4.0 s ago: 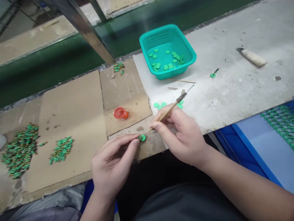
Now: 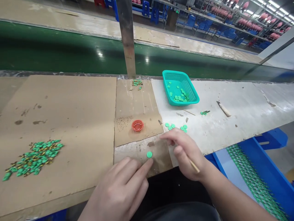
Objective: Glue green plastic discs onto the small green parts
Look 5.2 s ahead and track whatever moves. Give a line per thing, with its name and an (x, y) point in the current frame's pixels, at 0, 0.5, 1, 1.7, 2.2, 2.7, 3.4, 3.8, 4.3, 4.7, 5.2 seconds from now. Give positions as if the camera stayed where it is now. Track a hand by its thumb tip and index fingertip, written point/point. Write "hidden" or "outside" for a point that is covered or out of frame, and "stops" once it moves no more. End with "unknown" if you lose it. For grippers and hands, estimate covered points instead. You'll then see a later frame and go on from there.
wooden glue brush: (189, 160) (163, 114) (154, 117) (154, 117) (161, 138) (168, 163) (173, 149) (165, 118) (159, 118) (166, 136) (165, 168)
left hand: (142, 174)/(156, 163) (144, 172)/(152, 157) (142, 170)/(149, 156) (143, 170)/(150, 157) (144, 170)/(150, 158) (146, 171)/(150, 160) (146, 170)/(151, 157) stops
right hand: (167, 147)/(156, 141) (145, 118)/(142, 127) (136, 119)/(138, 130) (136, 120)/(138, 130) unknown

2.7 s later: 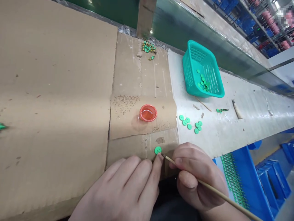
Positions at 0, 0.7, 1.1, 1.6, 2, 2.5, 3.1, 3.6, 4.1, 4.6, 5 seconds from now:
wooden glue brush: (211, 188) (231, 172) (236, 116) (202, 109) (239, 153) (201, 193) (199, 190) (187, 162) (180, 158) (215, 206) (222, 204)
small green and gold part: hidden hidden hidden hidden hidden hidden hidden hidden hidden (179, 200) (193, 193)
left hand: (152, 177)/(159, 160) (152, 174)/(160, 157) (151, 173)/(160, 156) (149, 174)/(159, 157) (150, 174)/(159, 158) (152, 174)/(161, 157) (150, 174)/(160, 160) (152, 174)/(159, 161) (148, 181)/(164, 171) (177, 205)/(172, 201) (207, 206)/(187, 188)
right hand: (182, 177)/(172, 168) (198, 160)/(183, 153) (172, 113)/(168, 123) (159, 107)/(159, 120) (182, 135)/(175, 138) (182, 178)/(172, 177) (179, 176)/(170, 175) (174, 153)/(163, 150) (171, 152)/(167, 164) (190, 198)/(190, 207) (193, 194)/(200, 202)

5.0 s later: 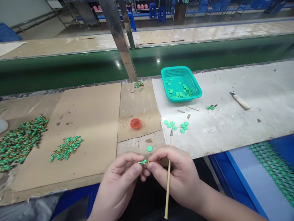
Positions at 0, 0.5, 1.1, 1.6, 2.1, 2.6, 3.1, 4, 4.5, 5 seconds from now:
wooden glue brush: (169, 174) (180, 128) (185, 127) (182, 133) (188, 134) (162, 133) (160, 134) (161, 134) (161, 133) (157, 137)
small green and gold part: (144, 162) (146, 149) (149, 147) (150, 148) (151, 148) (152, 149) hidden hidden hidden hidden
left hand: (143, 164)/(144, 161) (141, 150)/(145, 150) (145, 148)/(148, 147) (145, 149)/(149, 148) (147, 150)/(151, 148) stops
right hand: (148, 165)/(148, 167) (173, 142)/(160, 130) (181, 133)/(175, 134) (178, 140)/(175, 139) (174, 144)/(172, 147) (156, 146)/(156, 152) (156, 147)/(155, 154) (156, 147)/(155, 154) (155, 147)/(155, 153) (155, 148)/(152, 155)

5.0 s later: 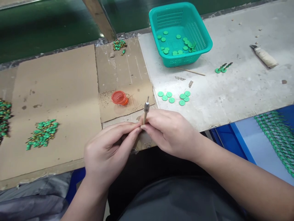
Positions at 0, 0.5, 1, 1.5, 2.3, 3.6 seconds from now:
wooden glue brush: (146, 112) (153, 101) (152, 100) (143, 104) (182, 101) (178, 109)
green plastic disc: hidden (143, 126) (143, 126) (142, 127) (132, 135) (117, 152)
small green and gold part: hidden (142, 127) (142, 126) (142, 127) (126, 133) (105, 149)
left hand: (137, 129)/(141, 127) (137, 129)/(141, 126) (137, 130)/(141, 126) (138, 129)/(142, 127) (128, 134)/(122, 134) (106, 143)/(100, 148)
right hand: (143, 127)/(140, 134) (145, 120)/(149, 129) (146, 118)/(152, 130) (144, 120)/(144, 131) (163, 119)/(164, 123) (162, 121)/(162, 127)

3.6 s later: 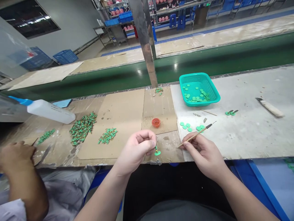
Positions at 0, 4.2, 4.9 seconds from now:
wooden glue brush: (196, 135) (200, 146) (177, 160)
green plastic disc: (158, 153) (222, 113) (222, 113)
small green and gold part: (156, 148) (225, 111) (225, 111)
small green and gold part: hidden (108, 115) (154, 150)
left hand: (158, 144)/(153, 147) (104, 110)/(108, 112) (152, 138)/(155, 143)
right hand: (185, 141)/(184, 145) (188, 134)/(181, 133) (158, 150)/(159, 157)

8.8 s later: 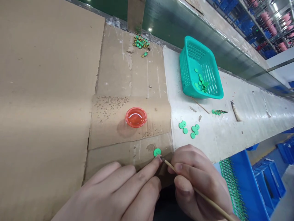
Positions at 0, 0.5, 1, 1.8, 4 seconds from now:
wooden glue brush: (198, 191) (197, 189) (244, 176) (203, 120) (184, 166)
right hand: (172, 173)/(170, 178) (176, 175)/(170, 176) (203, 155)/(192, 157) (147, 117)/(144, 129) (168, 156)/(161, 167)

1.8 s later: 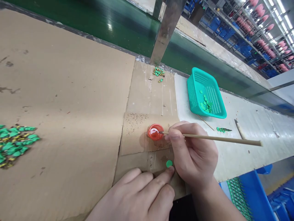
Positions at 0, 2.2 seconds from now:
wooden glue brush: (211, 138) (194, 177)
right hand: (169, 132)/(167, 141) (180, 167)/(175, 175)

